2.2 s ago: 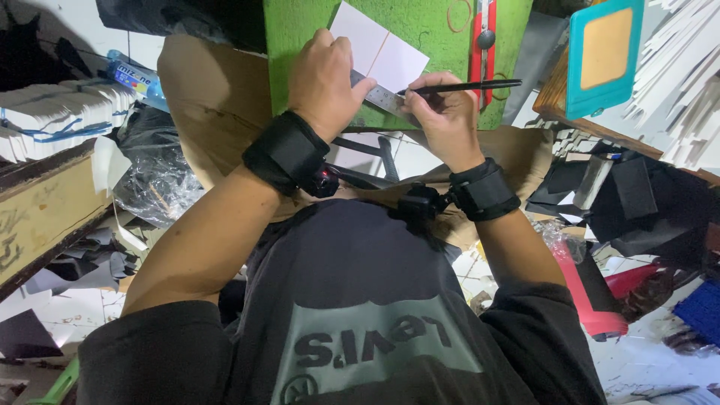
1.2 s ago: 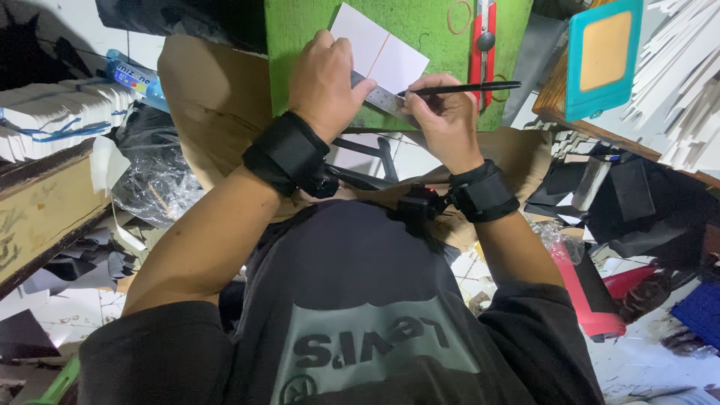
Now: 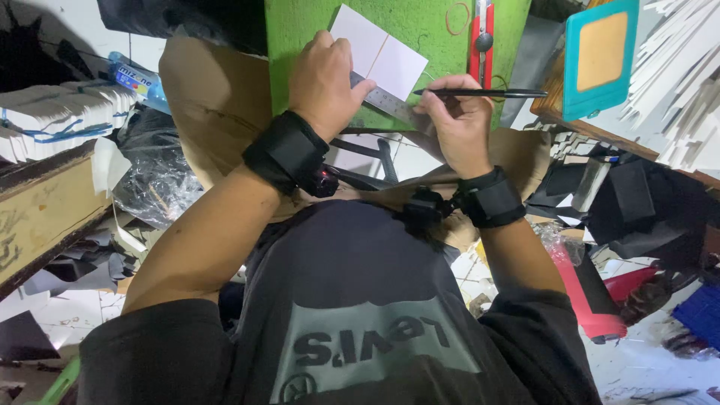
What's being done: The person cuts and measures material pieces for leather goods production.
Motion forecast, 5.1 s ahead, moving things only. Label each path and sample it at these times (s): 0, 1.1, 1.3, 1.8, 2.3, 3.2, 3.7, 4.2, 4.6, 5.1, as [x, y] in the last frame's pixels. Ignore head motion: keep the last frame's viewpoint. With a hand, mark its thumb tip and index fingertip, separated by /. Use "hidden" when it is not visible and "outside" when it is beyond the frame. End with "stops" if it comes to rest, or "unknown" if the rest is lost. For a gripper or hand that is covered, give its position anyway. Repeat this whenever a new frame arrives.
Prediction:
steel ruler: [403, 111] [397, 112] [397, 112] [430, 128] [512, 167] [474, 155] [460, 144] [437, 145] [449, 124] [458, 38]
black pen: [480, 92] [471, 99] [471, 100] [482, 83] [589, 106] outside hidden hidden hidden hidden
tan rubber band: [378, 55] [378, 55] [378, 55] [378, 55] [378, 55] [378, 55] [378, 55] [378, 55] [381, 63] [385, 72]
left hand: [373, 85]/[345, 63] [373, 87]/[344, 61] [373, 86]/[345, 60] [385, 85]/[366, 61] [431, 112]/[420, 107] [374, 103]/[363, 79] [359, 76]/[357, 36] [353, 70]/[351, 36] [348, 59]/[351, 20] [357, 84]/[382, 24]
right hand: [427, 94]/[432, 87] [421, 103]/[425, 96] [421, 103]/[425, 96] [434, 111]/[443, 115] [438, 148]/[453, 140] [716, 139]/outside [692, 158]/[701, 146] [446, 154]/[452, 118] [471, 166]/[481, 133] [442, 116]/[455, 86]

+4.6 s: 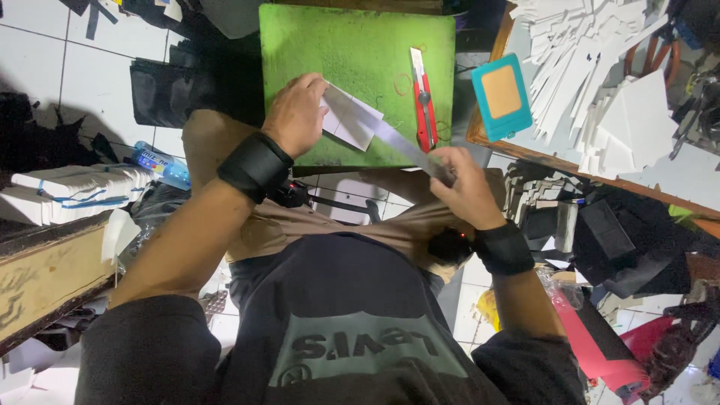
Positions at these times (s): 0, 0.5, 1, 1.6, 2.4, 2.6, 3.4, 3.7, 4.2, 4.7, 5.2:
stack of white cards: [347, 117] [345, 115] [359, 117] [356, 124] [338, 89] [340, 86] [337, 83] [336, 87] [337, 88] [336, 75] [345, 75]
steel ruler: [388, 134] [380, 77] [394, 68] stops
tan rubber band: [350, 110] [352, 116] [355, 123] [353, 129] [352, 142] [342, 147] [370, 115] [370, 115] [377, 118] [384, 120] hidden
left hand: [326, 112]/[326, 86] [337, 132]/[350, 88] [356, 110]/[345, 107] [354, 119]/[349, 113] [331, 86]/[328, 75] [334, 86]/[332, 73] [332, 87]/[328, 64] [331, 92]/[329, 73] [330, 94]/[328, 71] [325, 81]/[323, 62] [332, 82]/[330, 66]
right hand: [432, 183]/[434, 156] [402, 147]/[406, 122] [367, 145]/[370, 123] [368, 147]/[368, 140] [365, 153]/[368, 147] [356, 160]/[359, 153] [394, 102]/[396, 90] [399, 114]/[399, 96] [373, 133]/[374, 130] [386, 117]/[386, 112] [376, 116]/[372, 115]

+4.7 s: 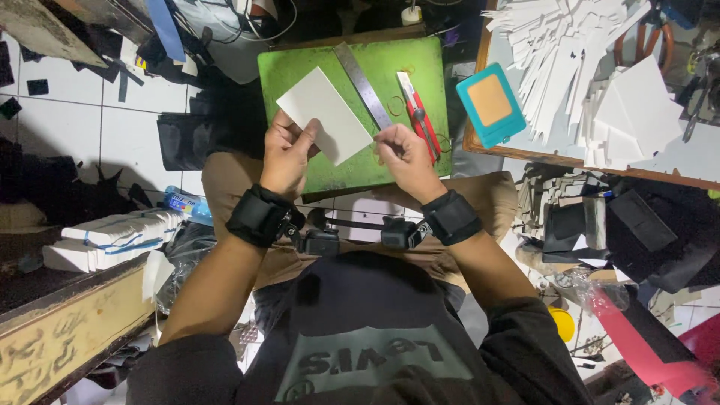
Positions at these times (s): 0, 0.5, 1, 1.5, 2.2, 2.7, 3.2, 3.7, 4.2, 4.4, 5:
stack of white cards: [324, 116] [332, 115] [338, 135] [338, 146] [342, 122] [340, 120] [340, 120] [316, 113] [328, 134] [321, 138] [333, 129]
tan rubber band: [377, 150] hidden hidden hidden [364, 131] [368, 140] [366, 135] hidden hidden hidden [340, 126]
left hand: [315, 123]/[311, 106] [321, 123]/[318, 109] [347, 157]/[367, 126] [349, 175]/[358, 126] [363, 145]/[330, 85] [358, 144]/[326, 84] [363, 140]/[321, 87] [346, 137]/[347, 108] [349, 158]/[368, 134] [345, 154]/[364, 124] [343, 158]/[321, 95]
right hand: [378, 146]/[377, 142] [365, 149]/[361, 148] [372, 153]/[387, 156] [391, 142]/[389, 111] [378, 155]/[382, 152] [379, 160]/[387, 159] [407, 140]/[417, 162] [388, 145]/[376, 119] [380, 146]/[370, 146] [373, 153]/[370, 141] [387, 159]/[394, 136]

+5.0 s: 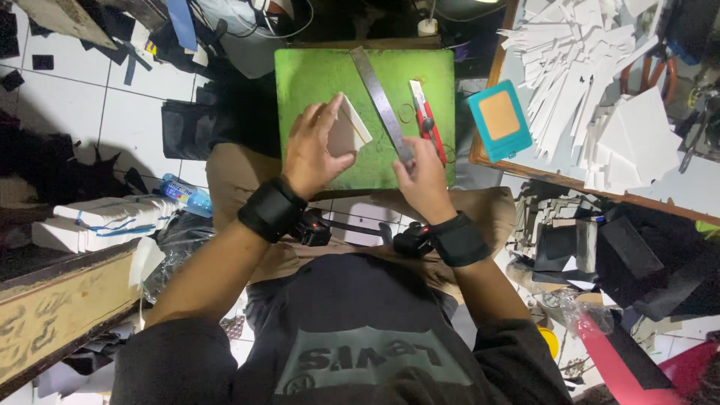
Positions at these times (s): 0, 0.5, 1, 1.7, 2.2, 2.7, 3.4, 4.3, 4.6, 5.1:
stack of white cards: [347, 126] [333, 120] [324, 115] [325, 117] [329, 116] stops
steel ruler: [385, 110] [375, 114] [369, 126] [357, 129] [361, 127] [369, 123] [369, 126] [360, 128] [380, 111] [379, 116]
tan rubber band: [353, 124] [342, 115] [332, 108] hidden hidden [337, 109] stops
left hand: [353, 156]/[339, 92] [347, 143]/[316, 96] [333, 143]/[306, 86] [334, 143]/[307, 87] [337, 143]/[311, 87] [339, 143]/[313, 89] [338, 141]/[312, 88] [338, 145]/[312, 88] [339, 141]/[311, 87] [347, 135]/[311, 83]
right hand: [395, 161]/[404, 139] [403, 174]/[409, 165] [404, 191]/[400, 167] [404, 198]/[398, 178] [404, 196]/[398, 177] [404, 196]/[398, 178] [402, 200]/[394, 181] [403, 200]/[397, 180] [411, 193]/[408, 172] [413, 188]/[412, 167]

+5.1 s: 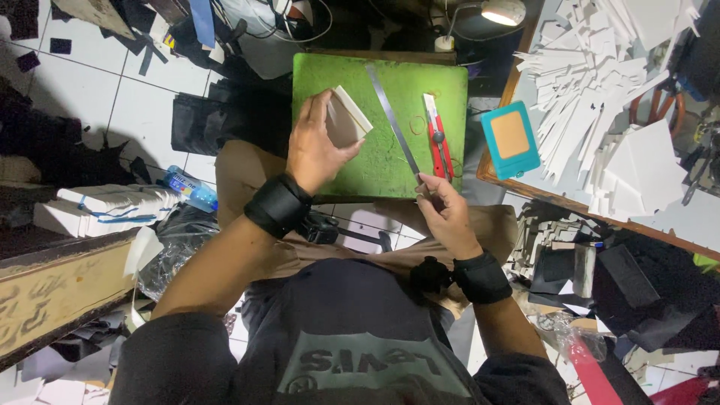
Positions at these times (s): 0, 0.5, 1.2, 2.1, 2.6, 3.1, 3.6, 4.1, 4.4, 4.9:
stack of white cards: [345, 118] [342, 127] [344, 153] [335, 172] [335, 167] [343, 128] [343, 131] [342, 129] [344, 127] [348, 126]
steel ruler: [394, 125] [391, 134] [392, 130] [376, 155] [397, 135] [377, 149] [375, 150] [374, 145] [385, 135] [398, 135]
left hand: [359, 141]/[329, 88] [361, 138]/[324, 95] [354, 141]/[358, 121] [353, 165]/[363, 147] [353, 158]/[357, 139] [360, 151]/[332, 99] [356, 154]/[332, 102] [356, 151]/[328, 99] [360, 148]/[332, 97] [365, 148]/[335, 94]
right hand: [420, 198]/[420, 177] [417, 202]/[416, 180] [428, 205]/[423, 182] [433, 217]/[427, 200] [435, 207]/[432, 188] [418, 214]/[413, 195] [416, 217]/[412, 198] [413, 217]/[407, 198] [414, 217]/[410, 198] [416, 195]/[418, 173]

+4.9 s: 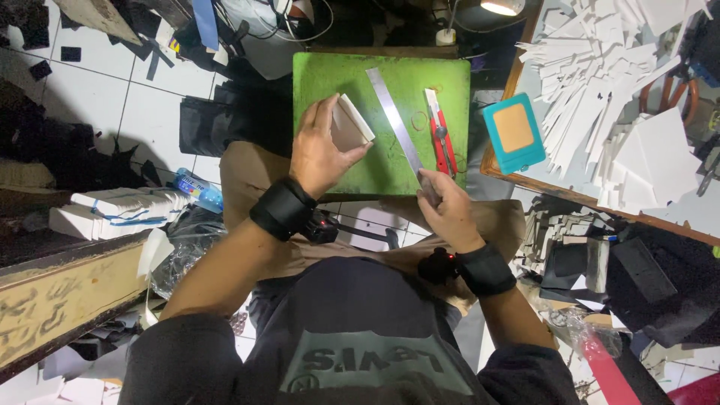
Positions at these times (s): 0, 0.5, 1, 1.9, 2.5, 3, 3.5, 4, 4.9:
stack of white cards: [349, 125] [347, 124] [343, 126] [348, 124] [357, 144] [362, 148] [355, 149] [349, 135] [376, 164]
steel ruler: [401, 133] [403, 125] [373, 139] [392, 139] [389, 137] [388, 137] [388, 136] [386, 136] [384, 123]
left hand: [366, 146]/[335, 93] [363, 146]/[337, 92] [357, 152]/[333, 96] [369, 145]/[337, 93] [368, 138]/[361, 109] [361, 130]/[357, 107] [355, 128]/[354, 103] [329, 107]/[327, 105] [367, 190]/[384, 133]
right hand: [421, 192]/[422, 170] [423, 196]/[424, 172] [413, 211]/[407, 189] [412, 194]/[416, 167] [409, 198]/[414, 165] [408, 202]/[411, 169] [414, 200]/[412, 168] [411, 194]/[418, 170] [398, 171]/[393, 172]

